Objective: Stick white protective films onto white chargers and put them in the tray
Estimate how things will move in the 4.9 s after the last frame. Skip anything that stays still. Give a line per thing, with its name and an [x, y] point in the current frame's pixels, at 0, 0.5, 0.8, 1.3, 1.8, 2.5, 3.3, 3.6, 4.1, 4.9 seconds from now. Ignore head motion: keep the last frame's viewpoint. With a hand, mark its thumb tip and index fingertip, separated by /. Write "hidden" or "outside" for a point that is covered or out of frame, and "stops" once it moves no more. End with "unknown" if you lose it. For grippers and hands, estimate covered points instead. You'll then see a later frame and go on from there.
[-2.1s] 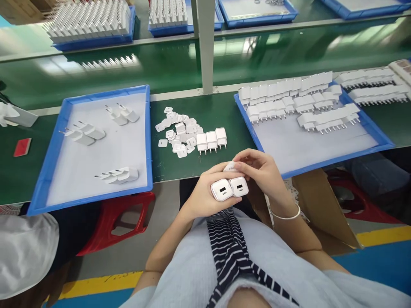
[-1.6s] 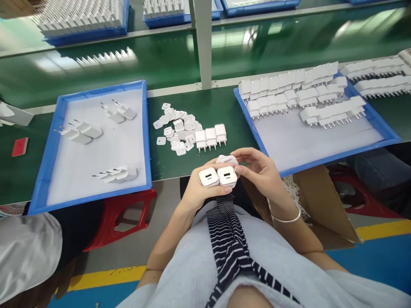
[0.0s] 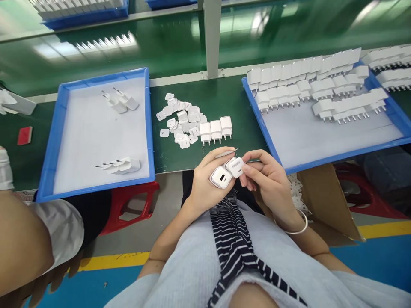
pair of white chargers: [227, 173] [226, 174] [227, 175] [228, 176] [224, 179] [217, 166] [212, 165] stops
small stack of white films: [226, 154] [226, 155] [228, 156] [229, 157] [228, 159] [215, 148] [211, 148] [210, 149] [213, 149] [215, 150]
white square protective film: [235, 167] [233, 167] [234, 169] [234, 171] [234, 176] [225, 155] [222, 155] [221, 156] [223, 157] [223, 164]
white square protective film: hidden hidden hidden hidden hidden [229, 167] [216, 171] [215, 172] [216, 174] [208, 171]
left hand: [235, 174]/[239, 157] [234, 174]/[239, 157] [233, 174]/[240, 159] [235, 177]/[240, 162] [241, 190]/[241, 167] [229, 165]/[227, 148] [225, 163]/[223, 146] [223, 162]/[223, 147] [223, 163]/[226, 148] [233, 176]/[230, 156]
right hand: [242, 165]/[243, 164] [239, 165]/[241, 164] [239, 166]/[242, 165] [236, 166]/[243, 167] [236, 162]/[238, 155] [232, 167]/[231, 159] [221, 171]/[221, 165] [220, 173]/[220, 169] [220, 173]/[221, 171] [229, 156]/[228, 154]

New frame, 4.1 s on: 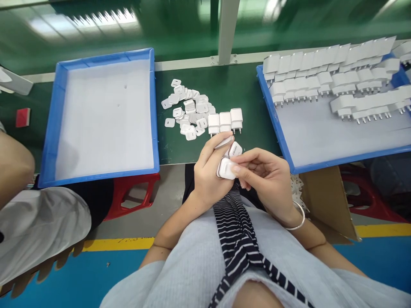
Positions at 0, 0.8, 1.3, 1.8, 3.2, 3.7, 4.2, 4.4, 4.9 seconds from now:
pair of white chargers: [230, 162] [225, 162] [227, 162] [229, 166] [195, 157] [165, 154] [131, 150] [116, 148] [116, 148]
pair of white chargers: [344, 106] [344, 106] [344, 106] [344, 106] [344, 106] [343, 98] [344, 103] [329, 106] [236, 131]
small stack of white films: [224, 142] [226, 143] [229, 143] [228, 145] [202, 135] [179, 122] [149, 106] [190, 125] [211, 139]
white square protective film: [235, 151] [234, 158] [236, 155] [237, 161] [209, 150] hidden hidden hidden hidden
white square protective film: [227, 169] [217, 164] [220, 167] [223, 171] [198, 160] hidden hidden hidden hidden
left hand: [234, 158]/[240, 141] [244, 172]/[242, 150] [252, 174]/[246, 149] [246, 169]/[248, 151] [204, 157]/[210, 145] unknown
right hand: [231, 168]/[233, 165] [242, 150]/[241, 148] [234, 175]/[230, 166] [228, 177]/[236, 161] [233, 169]/[238, 144] [327, 101]/[353, 96] [326, 110]/[356, 101] [305, 118]/[340, 99] [228, 147]/[251, 124]

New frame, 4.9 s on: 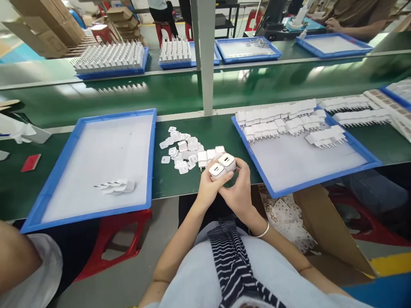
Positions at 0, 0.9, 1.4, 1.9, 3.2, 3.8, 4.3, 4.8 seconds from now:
pair of white chargers: [222, 165] [226, 204] [220, 198] [221, 193] [224, 199] [221, 195] [219, 196] [221, 203]
small stack of white films: [201, 173] [226, 186] [225, 180] [219, 177] [222, 180] [224, 178] [223, 179] [221, 184]
white square protective film: hidden hidden [237, 188] [238, 190] [231, 194] [228, 192] [226, 194] [228, 200]
left hand: [235, 173]/[228, 156] [234, 215]/[239, 197] [235, 215]/[234, 192] [229, 199]/[230, 182] [230, 200]/[234, 184] [236, 206]/[234, 186] [235, 209]/[232, 185] [231, 211]/[233, 192]
right hand: [218, 178]/[232, 159] [225, 181]/[224, 184] [234, 181]/[228, 180] [238, 189]/[242, 185] [233, 196]/[242, 194] [234, 188]/[238, 191] [233, 190]/[238, 190] [226, 189]/[228, 183]

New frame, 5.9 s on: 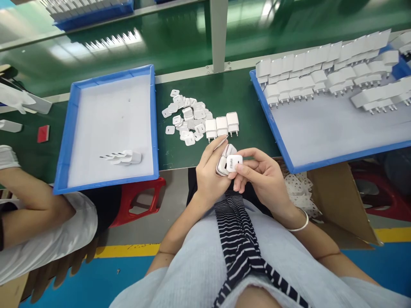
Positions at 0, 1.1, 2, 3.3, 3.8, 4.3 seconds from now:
white square protective film: [234, 163] [226, 165] [224, 167] [223, 166] [220, 166] [221, 168]
right hand: [235, 166]/[237, 160] [225, 174]/[232, 164] [225, 174]/[228, 167] [227, 176]/[233, 162] [236, 171]/[222, 162] [237, 175]/[224, 171]

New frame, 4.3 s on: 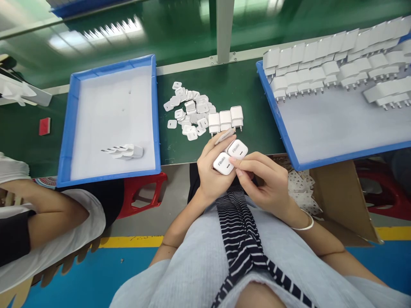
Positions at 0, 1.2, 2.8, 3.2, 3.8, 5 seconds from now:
pair of white chargers: [231, 157] [226, 159] hidden hidden [118, 123] [118, 123]
pair of white chargers: [384, 94] [384, 94] [384, 94] [394, 81] [327, 99] [230, 168]
small stack of white films: [225, 135] [220, 136] hidden hidden [250, 120] [235, 146]
right hand: [240, 170]/[227, 166] [228, 184]/[212, 164] [258, 157]/[264, 132] [370, 91]/[406, 70] [302, 118]/[361, 86] [244, 143]/[238, 144]

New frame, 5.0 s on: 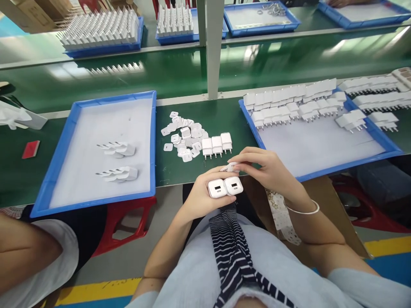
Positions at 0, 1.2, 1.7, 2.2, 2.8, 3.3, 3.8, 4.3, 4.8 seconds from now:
white square protective film: hidden [235, 183] [235, 185] [235, 186] [230, 184] [232, 188] [227, 186] hidden hidden
white square protective film: hidden hidden hidden hidden hidden hidden [234, 165] [217, 188] [219, 189]
left hand: [238, 200]/[240, 178] [234, 190]/[239, 174] [234, 191]/[240, 175] [233, 192]/[241, 176] [238, 193]/[237, 175] [237, 199]/[240, 179] [231, 195]/[232, 178] [229, 187]/[233, 176] [229, 187]/[233, 190]
right hand: [235, 164]/[230, 166] [238, 183]/[232, 175] [236, 186]/[233, 175] [236, 186]/[237, 169] [230, 185]/[234, 170] [233, 176]/[232, 161] [235, 164]/[235, 167] [217, 187]/[216, 184] [217, 188]/[215, 185]

